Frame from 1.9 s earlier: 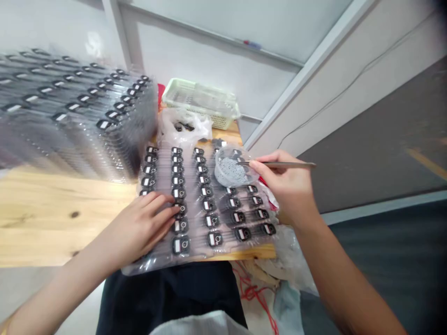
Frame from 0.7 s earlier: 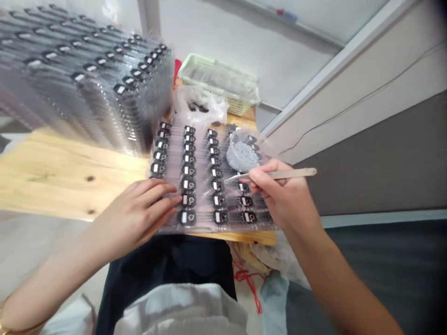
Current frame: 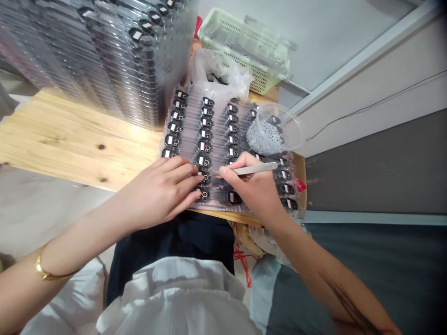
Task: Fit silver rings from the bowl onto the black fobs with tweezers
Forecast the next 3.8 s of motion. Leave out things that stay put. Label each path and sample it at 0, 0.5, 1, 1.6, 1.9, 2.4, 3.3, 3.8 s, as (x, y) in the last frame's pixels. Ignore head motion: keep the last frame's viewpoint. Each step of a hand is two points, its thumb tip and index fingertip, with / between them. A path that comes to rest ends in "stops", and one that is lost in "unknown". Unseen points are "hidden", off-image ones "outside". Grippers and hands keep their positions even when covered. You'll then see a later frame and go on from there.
metal tweezers: (244, 170) (243, 172) (255, 171) (322, 127) (321, 125) (318, 127) (326, 157) (242, 176)
left hand: (200, 194)/(201, 181) (201, 194)/(202, 183) (207, 195)/(199, 186) (211, 194)/(201, 186) (212, 198)/(209, 181) (198, 202)/(204, 181) (189, 205)/(195, 188) (197, 212)/(198, 195)
right hand: (222, 168)/(232, 176) (221, 170)/(229, 178) (229, 167)/(236, 176) (302, 126)/(304, 131) (301, 125)/(302, 130) (297, 126)/(300, 130) (287, 152)/(299, 159) (218, 181)/(227, 186)

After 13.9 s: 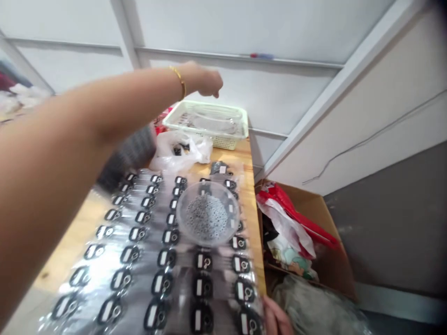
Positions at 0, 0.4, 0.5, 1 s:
left hand: (223, 98)/(219, 95) (155, 200)/(150, 202) (154, 220)/(148, 228) (176, 240)/(171, 239)

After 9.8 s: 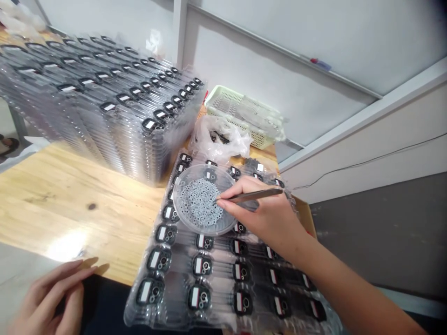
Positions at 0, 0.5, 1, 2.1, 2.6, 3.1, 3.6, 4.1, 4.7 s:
metal tweezers: (248, 196) (272, 191) (289, 216) (282, 221) (282, 221) (284, 221) stops
right hand: (222, 199)/(223, 202) (237, 193)/(241, 197) (263, 215)/(266, 219) (254, 219)/(263, 224) (254, 221)/(263, 225) (257, 221)/(264, 223) (257, 222)/(264, 226) (256, 220)/(263, 224) (258, 223)/(265, 227)

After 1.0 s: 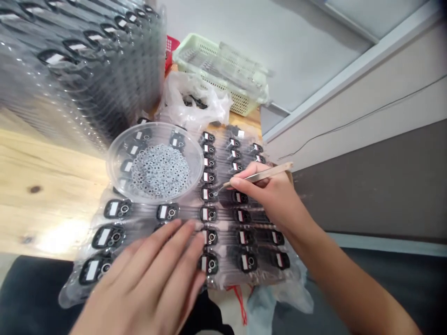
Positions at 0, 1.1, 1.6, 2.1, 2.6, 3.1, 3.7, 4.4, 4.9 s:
metal tweezers: (256, 177) (248, 183) (248, 183) (251, 182) (251, 184) stops
right hand: (228, 179)/(234, 184) (220, 185)/(231, 189) (221, 187)/(230, 190) (224, 186)/(232, 187) (224, 187)/(232, 191) (223, 186)/(231, 189) (225, 189)/(232, 191) stops

